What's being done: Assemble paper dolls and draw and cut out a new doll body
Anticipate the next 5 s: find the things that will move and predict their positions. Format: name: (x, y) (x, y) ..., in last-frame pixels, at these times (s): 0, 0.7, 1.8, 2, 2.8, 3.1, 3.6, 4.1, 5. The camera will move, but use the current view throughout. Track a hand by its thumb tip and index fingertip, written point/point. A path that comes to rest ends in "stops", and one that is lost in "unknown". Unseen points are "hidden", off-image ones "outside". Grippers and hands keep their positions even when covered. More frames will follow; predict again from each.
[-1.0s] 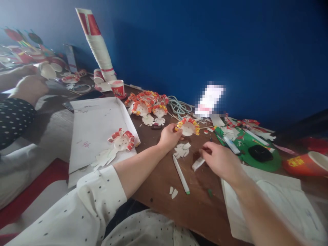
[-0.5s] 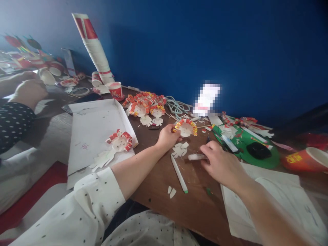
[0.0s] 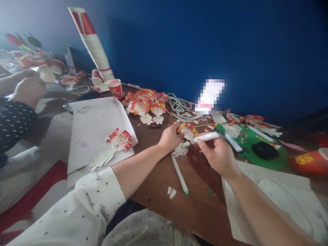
white paper doll body: (181, 149) (189, 144) (185, 146) (186, 147) (187, 153) (187, 154) (188, 154) (186, 146) (176, 128)
white glue tube: (207, 137) (211, 136) (220, 140) (220, 138) (212, 140) (215, 139) (214, 140) (234, 133) (221, 144)
left hand: (184, 133)/(181, 131) (198, 143)/(196, 138) (193, 140)/(191, 139) (195, 140)/(195, 140) (198, 147)/(200, 146) (199, 147)/(199, 146) (200, 147)/(200, 148) (193, 138)/(192, 136) (181, 125)/(182, 125)
right hand: (197, 139)/(198, 137) (204, 141)/(201, 137) (218, 141)/(220, 138) (220, 141)/(223, 136) (209, 145)/(212, 137) (213, 142)/(216, 136) (213, 143)/(214, 136) (239, 131)/(236, 126) (189, 135)/(195, 126)

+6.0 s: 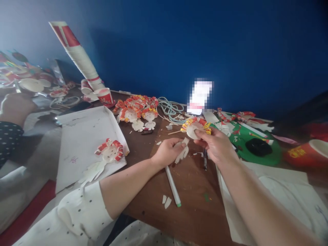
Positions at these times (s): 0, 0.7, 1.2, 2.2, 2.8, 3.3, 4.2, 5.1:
paper doll head with red and yellow curls: (195, 128) (191, 132) (189, 132) (185, 133) (180, 131) (180, 130) (181, 131) (183, 130)
left hand: (187, 143)/(187, 146) (188, 145)/(187, 144) (188, 145)/(187, 145) (186, 138)/(183, 146) (182, 137)/(179, 142) (180, 134)/(182, 140) (182, 137)/(181, 139) (183, 136)/(182, 138)
right hand: (195, 130)/(198, 126) (193, 132)/(194, 132) unknown

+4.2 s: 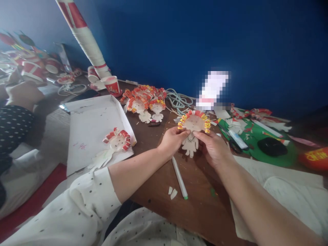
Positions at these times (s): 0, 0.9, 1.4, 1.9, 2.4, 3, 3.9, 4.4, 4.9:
paper doll head with red and yellow curls: (194, 123) (195, 123) (191, 122) (191, 123) (190, 122) (179, 113) (181, 118) (182, 118) (185, 117)
white paper doll body: (190, 145) (191, 144) (187, 143) (186, 144) (186, 143) (181, 135) (191, 137) (191, 140) (186, 142)
black-handled scissors: hidden hidden hidden (236, 141) (246, 141) (218, 154) (201, 149) (196, 146) (201, 144)
left hand: (192, 131)/(190, 133) (193, 130)/(191, 132) (192, 128)/(186, 131) (191, 129)/(185, 132) (190, 127)/(186, 131) (181, 121)/(178, 123) (187, 127)/(186, 126) (187, 127)/(188, 132) (187, 126)/(186, 128)
right hand: (193, 131)/(193, 128) (193, 131)/(192, 129) (210, 134)/(207, 132) (241, 144)/(238, 138) (242, 143)/(240, 133) (209, 160)/(205, 148) (189, 150)/(190, 142) (186, 151)/(187, 145) (195, 153)/(193, 144)

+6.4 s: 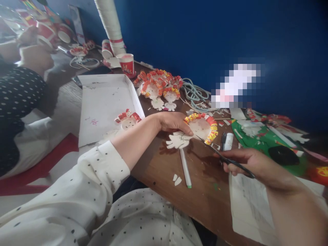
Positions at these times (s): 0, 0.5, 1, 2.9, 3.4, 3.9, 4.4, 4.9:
paper doll head with red and yellow curls: (201, 128) (200, 130) (199, 134) (202, 140) (202, 141) (201, 142) (202, 144) (202, 145)
white paper doll body: (178, 141) (177, 141) (174, 143) (175, 147) (174, 147) (173, 149) stops
black-handled scissors: (222, 158) (222, 159) (222, 162) hidden hidden hidden (223, 168) (223, 168)
left hand: (191, 137)/(192, 133) (190, 138)/(190, 134) (188, 142)/(188, 139) (190, 147)/(190, 143) (189, 148)/(190, 144) (189, 149)/(188, 144) (188, 151)/(188, 146) (189, 152)/(188, 148)

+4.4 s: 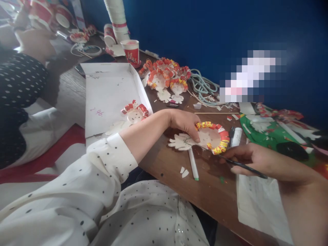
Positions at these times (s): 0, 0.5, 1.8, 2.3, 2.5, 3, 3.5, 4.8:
paper doll head with red and yellow curls: (212, 137) (213, 138) (212, 139) (212, 138) (213, 137) (211, 111) (208, 101) (222, 111)
white paper doll body: (180, 142) (180, 143) (180, 142) (181, 142) (182, 142) (196, 132) (200, 126) (208, 132)
black-handled scissors: (233, 162) (233, 162) (235, 164) (236, 164) (235, 165) (230, 159) (241, 139) (231, 126)
left hand: (198, 144)/(197, 140) (198, 145)/(197, 142) (199, 145)/(196, 141) (199, 143)/(196, 139) (199, 143)/(198, 139) (208, 122)/(206, 119) (208, 112)/(204, 111) (223, 118)/(215, 118)
right hand: (231, 171)/(218, 162) (230, 171)/(216, 161) (233, 173)/(225, 168) (230, 169)/(226, 168) (231, 173)/(225, 169) (226, 166)/(218, 158) (234, 138)/(228, 135) (222, 122)/(226, 119)

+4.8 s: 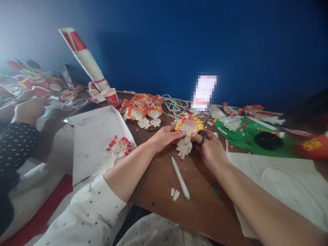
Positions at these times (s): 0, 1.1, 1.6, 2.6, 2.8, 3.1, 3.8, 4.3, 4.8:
paper doll head with red and yellow curls: (189, 126) (186, 129) (187, 130) (185, 130) (185, 132) (182, 139) (171, 121) (171, 122) (173, 125)
white paper doll body: (184, 147) (182, 152) (181, 154) (180, 157) (181, 159) (185, 166) (177, 139) (168, 148) (168, 148)
black-handled scissors: (201, 135) hidden (199, 139) (198, 139) (198, 140) (195, 141) (194, 135) (193, 138) (186, 145)
left hand: (189, 132)/(186, 132) (184, 136)/(182, 135) (184, 137)/(182, 137) (188, 139)/(186, 135) (186, 135)/(184, 135) (183, 143)/(183, 139) (176, 123)/(176, 121) (176, 121)/(174, 120) (177, 123)/(177, 125)

